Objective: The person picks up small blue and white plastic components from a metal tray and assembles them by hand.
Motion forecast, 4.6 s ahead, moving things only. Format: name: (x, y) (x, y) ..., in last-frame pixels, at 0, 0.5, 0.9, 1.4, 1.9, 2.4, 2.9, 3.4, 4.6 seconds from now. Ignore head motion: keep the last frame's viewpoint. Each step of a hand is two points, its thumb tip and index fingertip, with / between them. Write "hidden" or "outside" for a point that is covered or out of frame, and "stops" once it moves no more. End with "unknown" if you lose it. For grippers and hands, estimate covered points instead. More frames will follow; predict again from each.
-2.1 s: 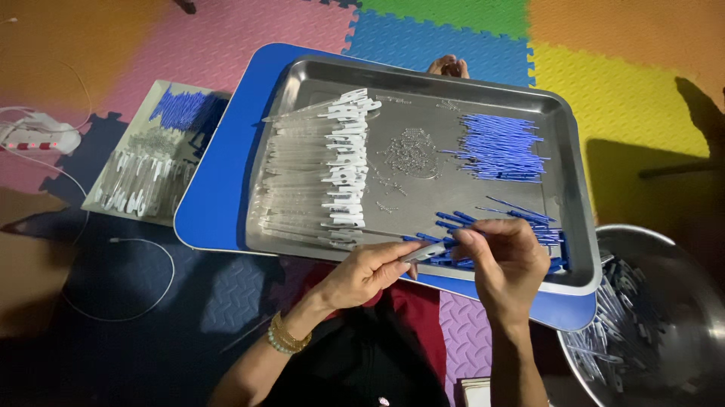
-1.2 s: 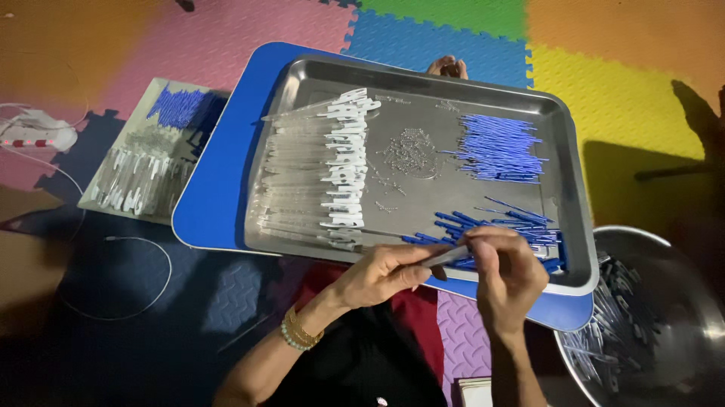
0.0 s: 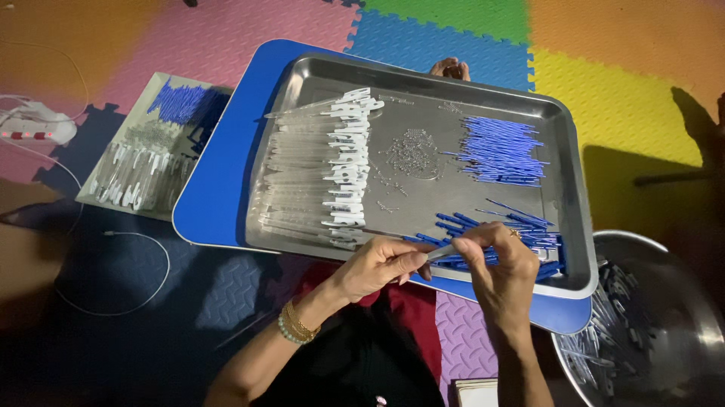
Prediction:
clear pen barrel with white clip: (435, 254) (434, 252) (438, 253) (441, 252) (447, 259) (448, 248) (449, 202) (438, 196) (431, 195)
left hand: (426, 255)/(441, 246) (424, 255)/(438, 243) (427, 259)/(444, 251) (430, 261)/(449, 255) (436, 265)/(452, 261) (438, 258)/(457, 246) (442, 211)/(449, 209) (444, 207)/(443, 201) (433, 203)/(440, 195)
right hand: (455, 238)/(465, 245) (454, 235)/(467, 241) (460, 237)/(474, 244) (471, 253)/(466, 239) (478, 247)/(475, 244) (475, 234)/(466, 231) (462, 191)/(455, 189) (455, 185)/(450, 181) (443, 187)/(441, 180)

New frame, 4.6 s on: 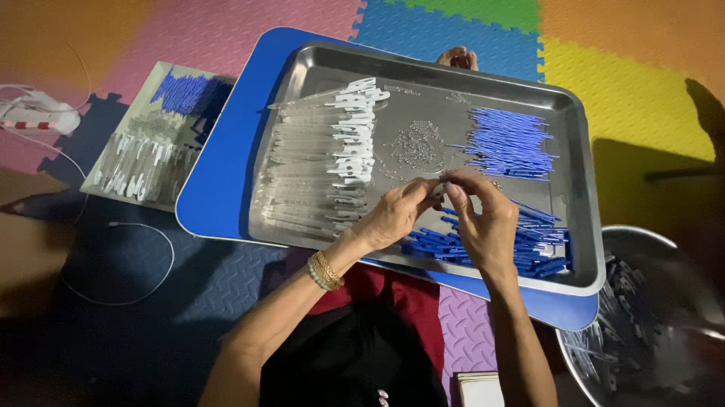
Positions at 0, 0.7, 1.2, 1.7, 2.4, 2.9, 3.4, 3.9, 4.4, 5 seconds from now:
clear pen barrel with white clip: (437, 190) (440, 217) (429, 233) (427, 233) (426, 240) stops
blue pen refill with plunger: hidden (480, 204) (470, 215) (463, 221) (459, 234) (459, 236) (459, 235) (462, 235) stops
left hand: (439, 199)/(446, 190) (430, 224)/(448, 210) (424, 239)/(443, 225) (424, 238)/(445, 219) (430, 245)/(450, 228) (428, 249)/(449, 231) (430, 251)/(441, 231) (431, 246)/(439, 234) (429, 249)/(440, 232) (425, 253)/(445, 228)
right hand: (450, 182)/(448, 175) (526, 170)/(514, 184) (512, 195)/(502, 201) (500, 201)/(493, 209) (470, 224)/(476, 226) (473, 225)/(476, 228) (469, 226)/(477, 231) (477, 225)/(480, 230) (488, 221)/(499, 232) (481, 236)/(482, 228)

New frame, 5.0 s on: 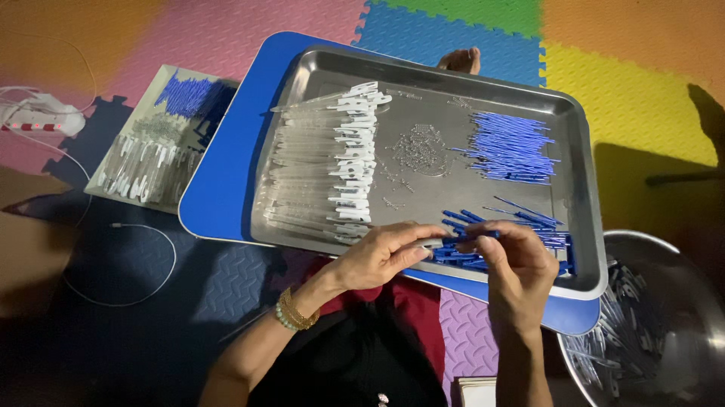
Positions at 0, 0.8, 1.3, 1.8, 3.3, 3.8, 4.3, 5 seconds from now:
clear pen barrel with white clip: (426, 243) (436, 247) (432, 244) (435, 243) (446, 251) (439, 249) (424, 243) (425, 242)
blue pen refill with plunger: (467, 237) (470, 241) (462, 239) (468, 239) (488, 248) (469, 246) (506, 236) (460, 237)
left hand: (425, 254)/(446, 230) (431, 257)/(450, 237) (435, 252)/(447, 233) (437, 250)/(450, 230) (447, 265)/(471, 240) (439, 259)/(459, 237) (431, 254)/(446, 232) (429, 249)/(448, 229)
right hand: (481, 238)/(482, 230) (477, 245)/(475, 234) (467, 239)/(483, 230) (480, 236)/(497, 230) (507, 247)/(518, 243) (482, 246)/(493, 245) (539, 233)/(548, 237) (478, 229)/(496, 234)

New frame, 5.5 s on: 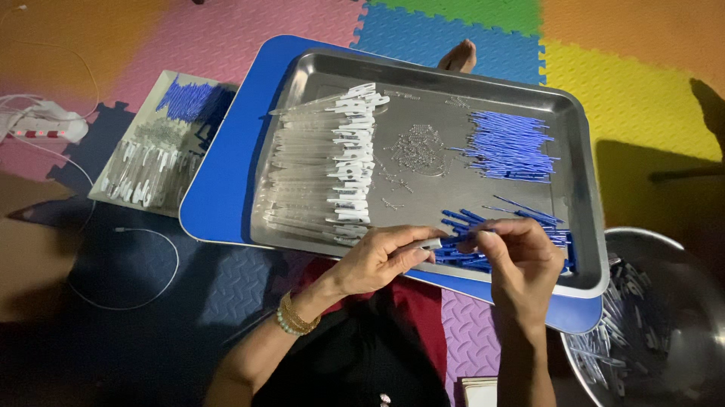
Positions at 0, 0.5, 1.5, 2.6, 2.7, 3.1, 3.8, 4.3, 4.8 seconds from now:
clear pen barrel with white clip: (424, 244) (427, 246) (429, 246) (431, 248) (431, 248) (434, 246) (442, 240) (440, 242) (435, 194)
blue pen refill with plunger: (460, 239) (461, 241) (464, 241) (463, 241) (464, 241) (474, 240) hidden hidden (444, 161)
left hand: (426, 254)/(444, 235) (430, 256)/(447, 236) (431, 259)/(445, 240) (433, 255)/(445, 238) (435, 255)/(446, 238) (437, 259)/(446, 239) (439, 258)/(449, 232) (436, 251)/(451, 252) (436, 194)/(446, 180)
right hand: (480, 233)/(486, 233) (486, 237)/(491, 231) (481, 232)/(494, 230) (472, 236)/(487, 234) (475, 235)/(488, 234) (494, 228)/(504, 240) (478, 245)/(484, 250) (516, 242)/(510, 234) (493, 240)/(491, 229)

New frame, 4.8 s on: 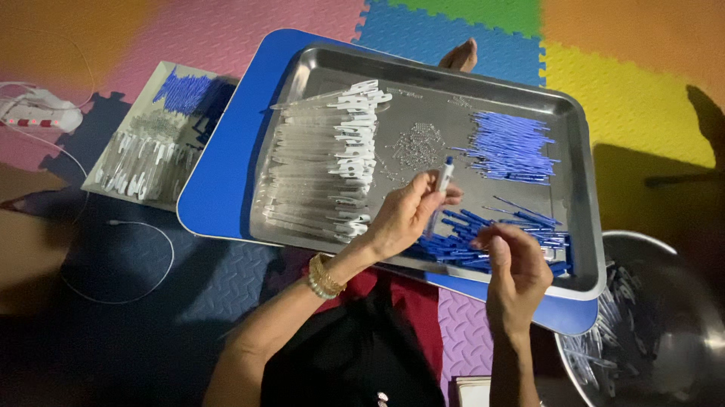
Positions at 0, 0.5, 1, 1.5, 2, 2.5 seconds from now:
clear pen barrel with white clip: (438, 194) (433, 194) (444, 204) (442, 234) (452, 243) (455, 246)
blue pen refill with plunger: (449, 162) (431, 134) (456, 159) (485, 209) hidden hidden
left hand: (440, 195)/(450, 181) (436, 183)/(427, 123) (445, 207)/(457, 149) (454, 231)/(465, 239) (452, 244)/(472, 236) (451, 252)/(471, 239)
right hand: (496, 241)/(494, 231) (457, 242)/(437, 234) (430, 256)/(418, 245) (489, 215)/(481, 205) (494, 227)/(489, 229) (485, 231)/(491, 239)

